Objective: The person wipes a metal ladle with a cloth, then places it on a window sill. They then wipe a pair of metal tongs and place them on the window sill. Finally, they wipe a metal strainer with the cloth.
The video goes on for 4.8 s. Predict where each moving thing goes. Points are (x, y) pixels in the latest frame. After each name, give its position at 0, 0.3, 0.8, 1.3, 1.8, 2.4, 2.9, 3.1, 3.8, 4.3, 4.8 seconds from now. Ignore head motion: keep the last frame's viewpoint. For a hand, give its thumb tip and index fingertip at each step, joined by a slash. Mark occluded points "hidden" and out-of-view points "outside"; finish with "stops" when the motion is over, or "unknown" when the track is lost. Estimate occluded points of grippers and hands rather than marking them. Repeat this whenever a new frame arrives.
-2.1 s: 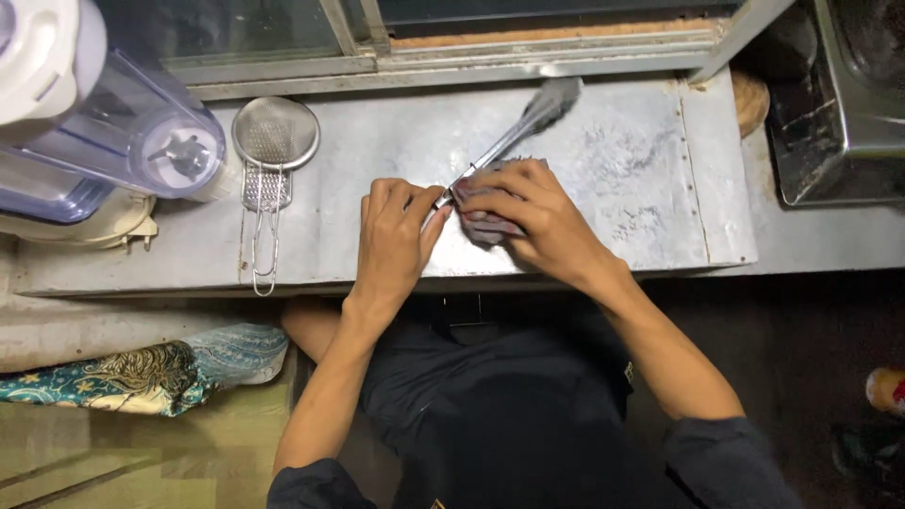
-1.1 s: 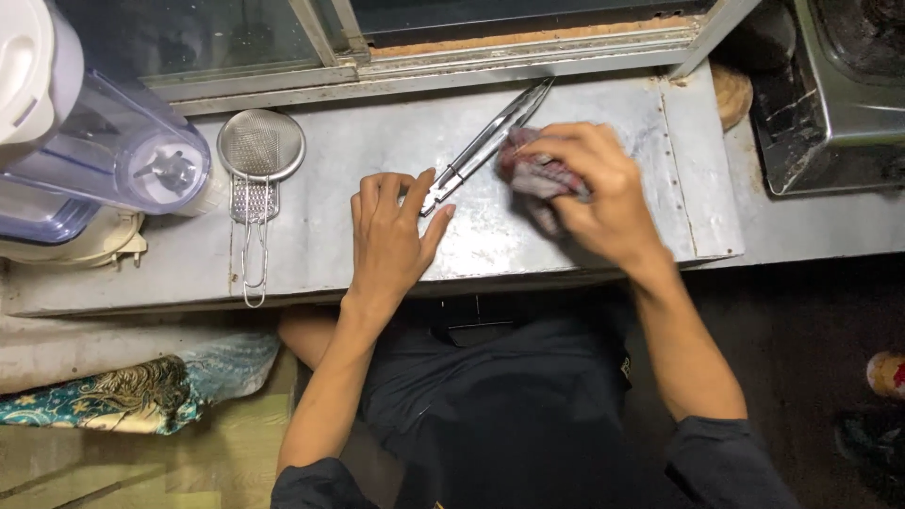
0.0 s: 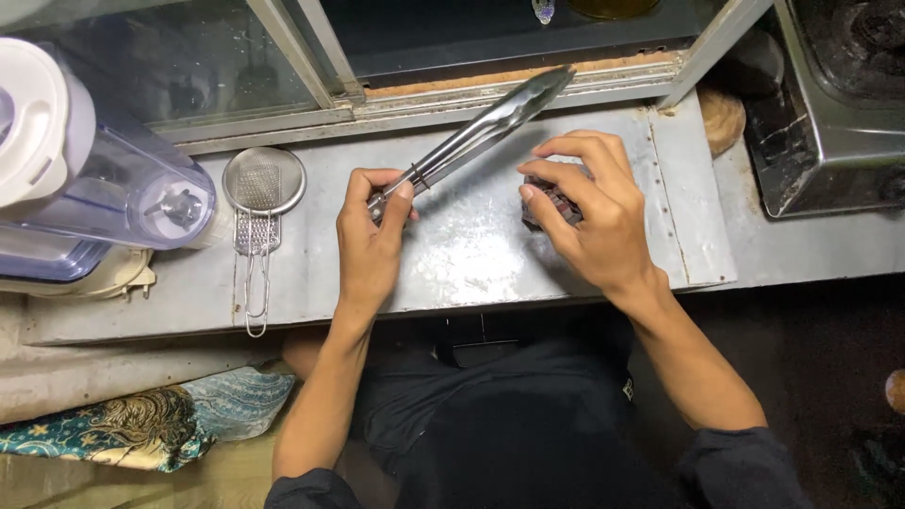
metal tongs: (474, 137) (521, 102) (509, 70) (505, 50) (495, 35) (498, 8) outside outside outside stops
left hand: (404, 184)/(405, 180) (454, 170)/(458, 157) (506, 153)/(489, 149) (500, 120)/(483, 111) (486, 96)/(475, 95) (496, 81)/(485, 56) (489, 54)/(481, 22) (490, 39)/(480, 8) (489, 9)/outside (486, 7)/outside (481, 13)/outside
right hand: (520, 185)/(519, 170) (487, 154)/(483, 146) (518, 117)/(501, 121) (508, 120)/(504, 95) (497, 155)/(510, 83) (504, 110)/(499, 56) (497, 78)/(498, 41) (499, 61)/(497, 31) (501, 26)/outside (496, 22)/(495, 4) (503, 11)/outside

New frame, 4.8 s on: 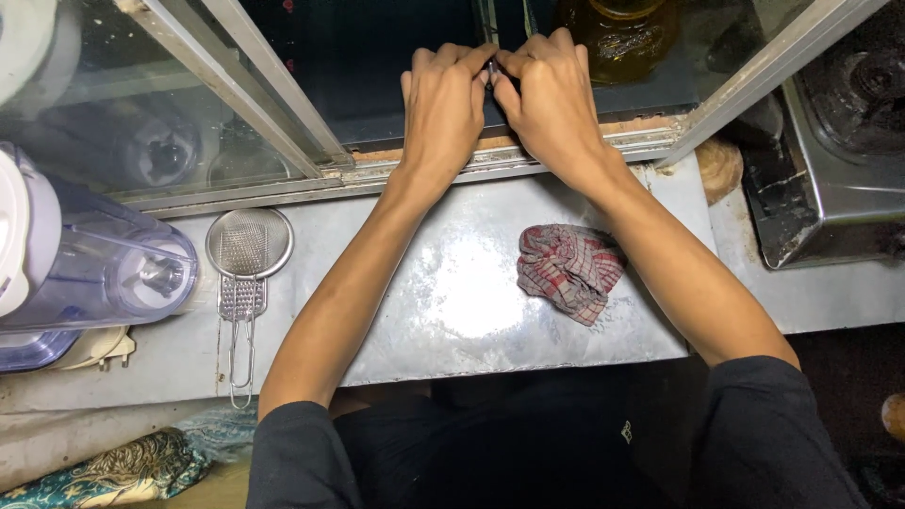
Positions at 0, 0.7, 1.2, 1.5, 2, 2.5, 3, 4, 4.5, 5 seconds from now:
metal tongs: (486, 20) (485, 21) (484, 22) (484, 22) (487, 24) (489, 25) (489, 31) (494, 32) (497, 64) (497, 64)
left hand: (475, 74)/(496, 46) (472, 64)/(487, 31) (477, 78)/(498, 40) (478, 81)/(498, 43) (479, 84)/(501, 44) (480, 87)/(502, 46) (476, 91)/(500, 57) (473, 91)/(494, 37) (457, 131)/(468, 111) (343, 250)/(347, 237)
right hand: (497, 72)/(497, 56) (492, 72)/(499, 65) (492, 80)/(500, 64) (493, 83)/(501, 66) (493, 81)/(505, 66) (490, 78)/(504, 57) (492, 80)/(501, 64) (498, 74)/(509, 56) (500, 125)/(495, 118) (405, 236)/(395, 221)

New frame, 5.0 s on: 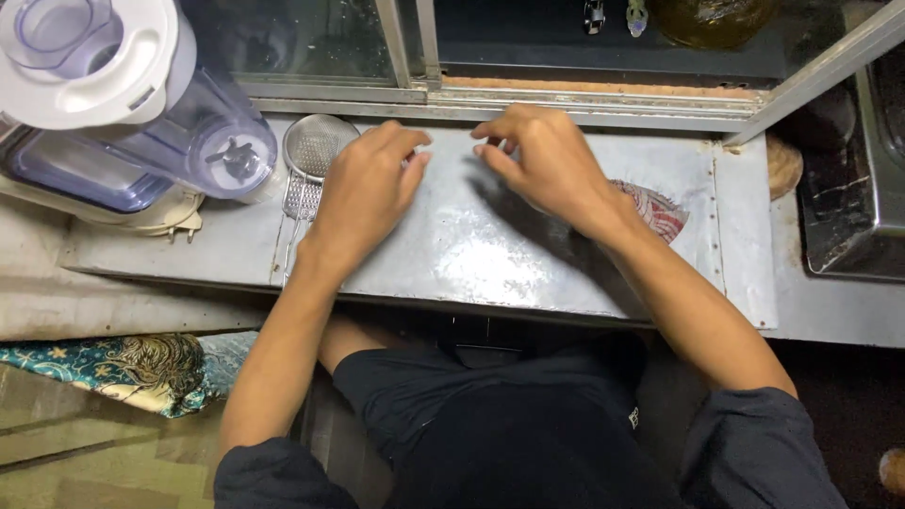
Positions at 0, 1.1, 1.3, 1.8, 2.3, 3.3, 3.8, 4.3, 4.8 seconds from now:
red and grey checked cloth: (648, 212) (648, 212) (648, 212) (648, 212) (648, 212) (625, 203) (532, 179) (527, 189) (528, 181)
round metal mesh strainer: (320, 148) (322, 152) (331, 157) (449, 160) (494, 148) (529, 176) stops
left hand: (425, 155)/(430, 144) (325, 219)/(304, 208) (353, 230)/(334, 220) (441, 248)/(430, 237) (491, 242)/(454, 202) (498, 249)/(489, 254) (506, 250)/(495, 253) (501, 253)/(497, 254) (504, 261)/(502, 256)
right hand: (483, 154)/(475, 139) (358, 208)/(355, 198) (362, 209)/(361, 197) (433, 207)/(445, 231) (481, 196)/(483, 221) (627, 223)/(628, 188) (533, 211)/(532, 170) (519, 210)/(520, 182) (520, 204)/(516, 170)

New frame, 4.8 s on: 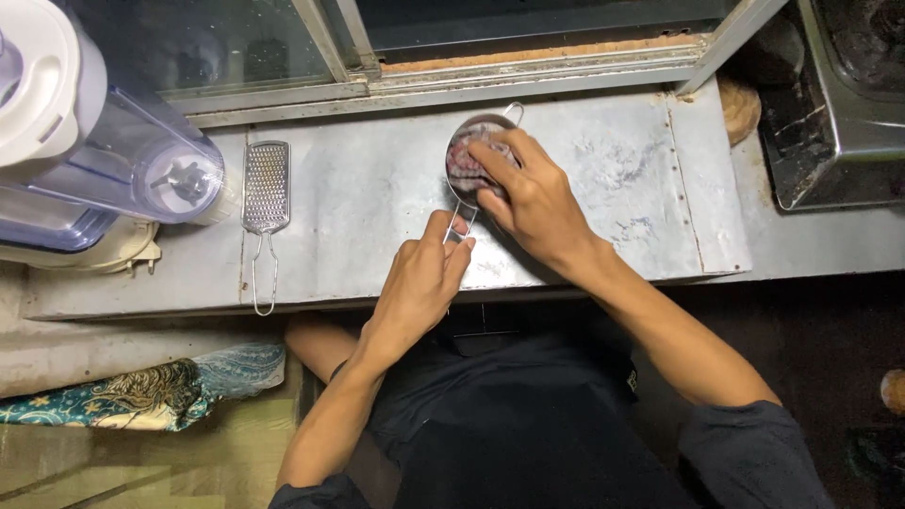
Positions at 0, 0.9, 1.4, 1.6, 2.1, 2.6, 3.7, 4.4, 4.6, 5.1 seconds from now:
red and grey checked cloth: (481, 160) (520, 137) (497, 183) (529, 128) (496, 148) (492, 146) (486, 179) (484, 184) (508, 133) (497, 162)
round metal mesh strainer: (485, 161) (482, 153) (495, 156) (494, 156) (493, 150) (486, 148) (493, 159) (494, 163) (498, 178) (501, 164)
right hand: (476, 185)/(468, 151) (517, 158)/(519, 131) (481, 203)/(481, 176) (529, 142)/(532, 121) (502, 166)/(492, 137) (480, 154)/(484, 138) (489, 199)/(479, 173) (493, 205)/(478, 180) (508, 158)/(506, 135) (491, 184)/(486, 141)

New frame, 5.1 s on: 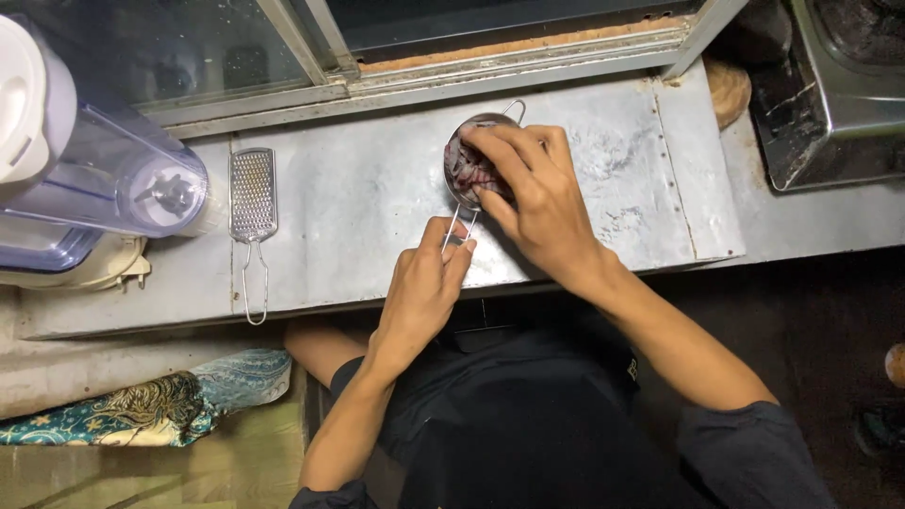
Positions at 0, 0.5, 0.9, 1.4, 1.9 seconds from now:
left hand: (466, 244)/(467, 243) (452, 237)/(456, 221) (464, 242)/(461, 213) (464, 242)/(462, 205) (468, 250)/(458, 201)
right hand: (475, 182)/(466, 139) (490, 164)/(480, 136) (472, 167)/(457, 140) stops

